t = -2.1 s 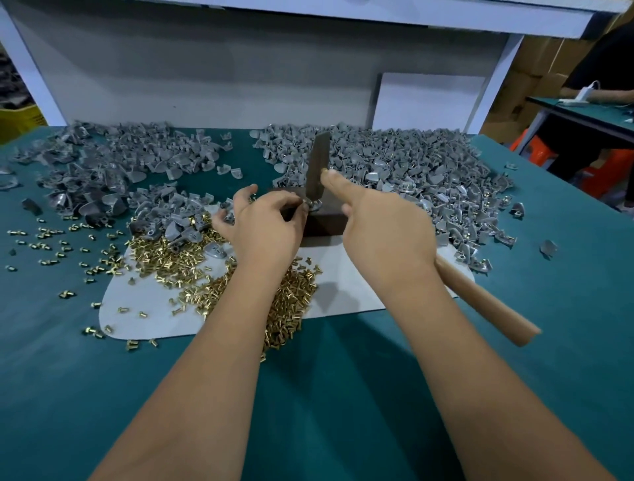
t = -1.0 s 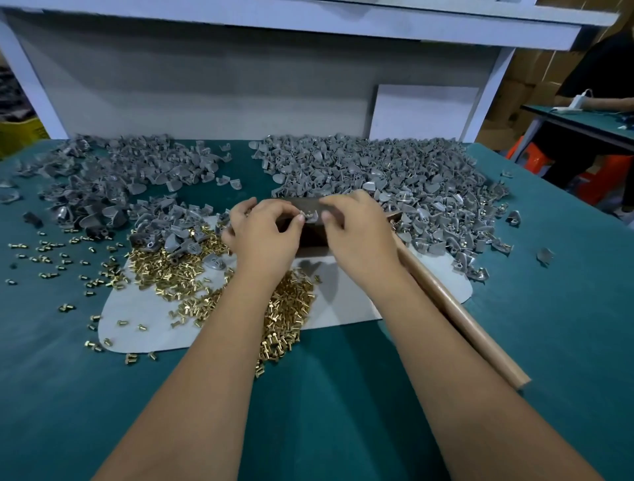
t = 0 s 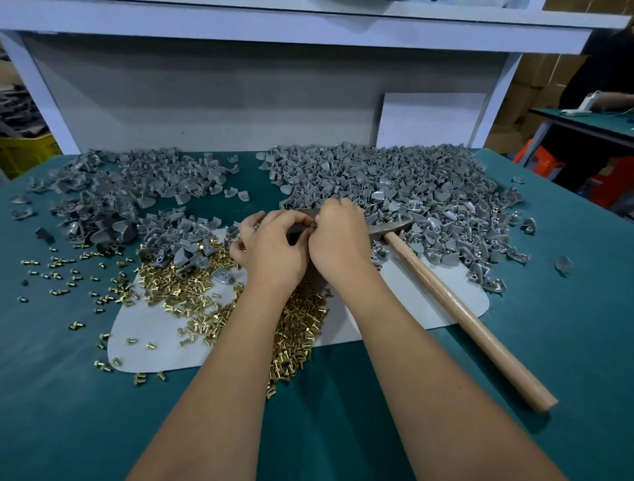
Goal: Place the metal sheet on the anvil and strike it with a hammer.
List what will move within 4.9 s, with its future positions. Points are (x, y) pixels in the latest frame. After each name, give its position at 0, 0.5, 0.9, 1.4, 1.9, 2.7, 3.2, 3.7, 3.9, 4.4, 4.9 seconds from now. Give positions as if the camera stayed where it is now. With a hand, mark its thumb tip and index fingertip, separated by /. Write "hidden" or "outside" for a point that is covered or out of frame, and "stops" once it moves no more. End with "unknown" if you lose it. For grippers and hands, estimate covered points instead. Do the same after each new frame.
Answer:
small grey metal piece: (312, 226) (314, 221) (313, 221) (315, 226) (273, 197) (282, 205) (294, 214) (309, 230) stops
small brass rivet: hidden hidden hidden hidden hidden (281, 293) (291, 269) (324, 223) (321, 222) (315, 216) hidden
left hand: (305, 224)/(310, 220) (305, 223)/(309, 221) (306, 222)/(310, 222) (309, 223)/(310, 226) (262, 198)/(267, 194) (277, 204)/(279, 203) (283, 214)/(288, 211) (300, 225)/(304, 224) stops
right hand: (323, 215)/(324, 211) (318, 213)/(320, 222) (317, 210)/(319, 217) (324, 225)/(319, 226) (300, 220)/(299, 227) (280, 291)/(281, 287) (298, 276)/(294, 269) (327, 226)/(320, 219) (326, 224)/(318, 217) (321, 217)/(306, 198) (316, 221)/(281, 183)

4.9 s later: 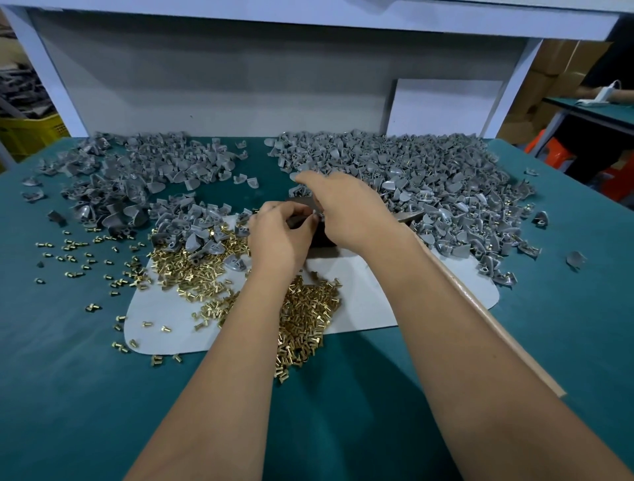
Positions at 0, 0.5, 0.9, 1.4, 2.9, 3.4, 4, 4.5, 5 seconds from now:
right hand: (328, 210)/(293, 170) (328, 211)/(307, 173) (327, 207)/(304, 174) (324, 208)/(322, 206) (320, 205)/(320, 211) (325, 206)/(322, 211) (346, 180)/(328, 205) (337, 197)/(332, 186) (428, 259)/(435, 251)

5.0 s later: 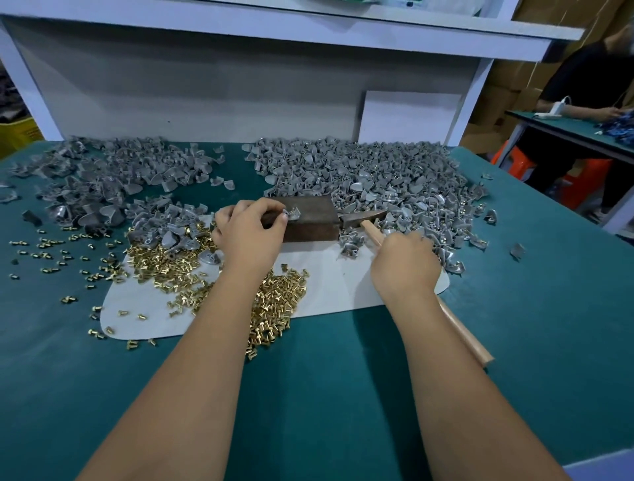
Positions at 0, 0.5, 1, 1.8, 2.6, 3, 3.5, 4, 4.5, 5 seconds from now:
hammer with wooden handle: (416, 283) (403, 243) (387, 234) (368, 255) (375, 246) (371, 252) (373, 251) (411, 259) (414, 278) (397, 245)
left hand: (284, 209)/(284, 207) (284, 209)/(287, 211) (285, 209)/(286, 213) (286, 209)/(286, 213) (286, 210)/(284, 211) (287, 210)/(284, 210) (287, 210)/(285, 212) (288, 208)/(293, 217) (286, 207)/(290, 213) (282, 207)/(284, 210)
right hand: (388, 251)/(395, 244) (370, 214)/(365, 186) (345, 206)/(325, 165) (341, 234)/(320, 175) (352, 238)/(330, 180) (342, 236)/(316, 178) (340, 234)/(318, 177) (381, 232)/(378, 186) (380, 246)/(382, 244) (343, 205)/(338, 176)

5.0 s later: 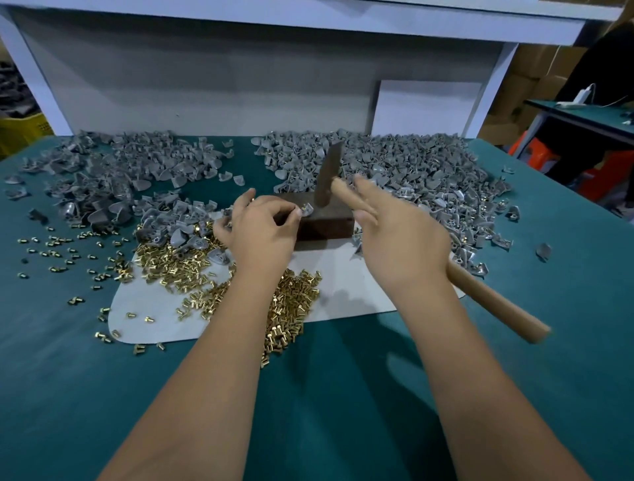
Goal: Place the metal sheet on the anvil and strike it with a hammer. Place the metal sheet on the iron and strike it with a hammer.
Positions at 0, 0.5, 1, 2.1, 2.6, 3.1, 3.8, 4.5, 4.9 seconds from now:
hammer with wooden handle: (421, 248) (392, 230) (394, 247) (429, 295) stops
small grey metal piece: (306, 209) (306, 210) (306, 209) (307, 210) (323, 167) hidden hidden hidden hidden
small grey metal piece: hidden hidden hidden hidden hidden hidden (218, 206) (246, 200) (279, 199)
small brass rivet: hidden hidden hidden hidden hidden hidden hidden (265, 236) (297, 220)
left hand: (295, 205)/(297, 208) (294, 206)/(293, 208) (292, 206)/(295, 208) (298, 207)/(305, 212) (282, 202)/(294, 203) (225, 220)/(238, 183) (223, 210)/(218, 184) (264, 188)/(252, 194) (285, 197)/(287, 199)
right hand: (360, 203)/(354, 173) (350, 207)/(330, 159) (354, 209)/(338, 165) (328, 204)/(327, 183) (322, 165)/(320, 160) (293, 210)/(290, 192) (235, 266)/(247, 252) (265, 237)/(267, 242) (350, 206)/(345, 198)

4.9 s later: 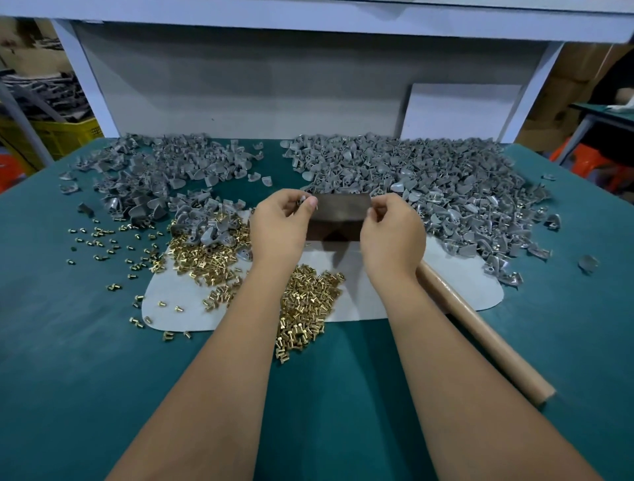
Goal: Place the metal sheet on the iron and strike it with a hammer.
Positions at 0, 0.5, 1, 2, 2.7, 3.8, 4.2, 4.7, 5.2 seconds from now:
small grey metal piece: (305, 199) (298, 202) (323, 220) (313, 215) (314, 214) (313, 216) (320, 217) (315, 217) (314, 217)
dark iron anvil block: (338, 217) (325, 227) (330, 228) (317, 233) stops
small brass rivet: (322, 220) (359, 204) (367, 207) (315, 212) stops
left hand: (311, 197)/(312, 199) (295, 191)/(294, 196) (323, 214)/(320, 212) (314, 216)/(317, 209) stops
right hand: (376, 208)/(371, 200) (364, 208)/(360, 205) (371, 208)/(363, 203) (320, 208)/(312, 212) (319, 209)/(316, 213) (321, 211)/(320, 219) (331, 198)/(320, 207) (321, 211)/(318, 217) (322, 211)/(319, 218)

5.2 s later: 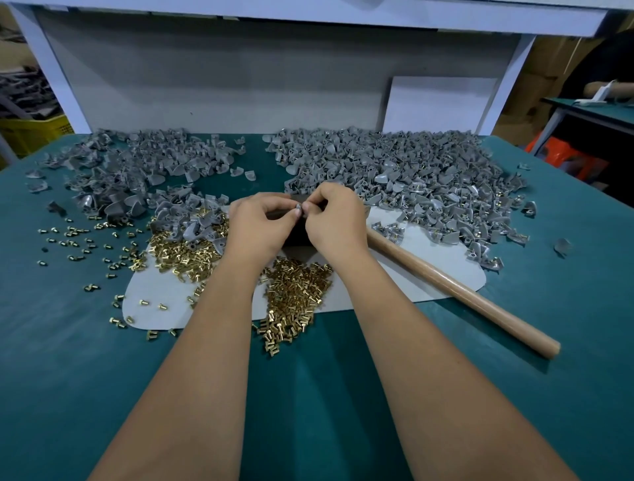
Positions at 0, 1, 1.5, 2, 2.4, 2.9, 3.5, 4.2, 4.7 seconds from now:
hammer with wooden handle: (446, 284) (453, 263) (422, 252) (412, 250) (411, 260) (425, 266) stops
small grey metal piece: (300, 208) (310, 209) (309, 210) (310, 209) (310, 212) (315, 212) (311, 218) stops
small brass rivet: (301, 205) (311, 207) (310, 207) (311, 207) (313, 208) (315, 210) (311, 216) hidden hidden
right hand: (307, 201)/(304, 208) (386, 231)/(402, 215) (363, 211)/(350, 153) (360, 222)/(343, 159) (353, 223)/(330, 167) (373, 216)/(375, 179) (316, 208)/(315, 206) (317, 202)/(319, 201) (320, 206)/(320, 197)

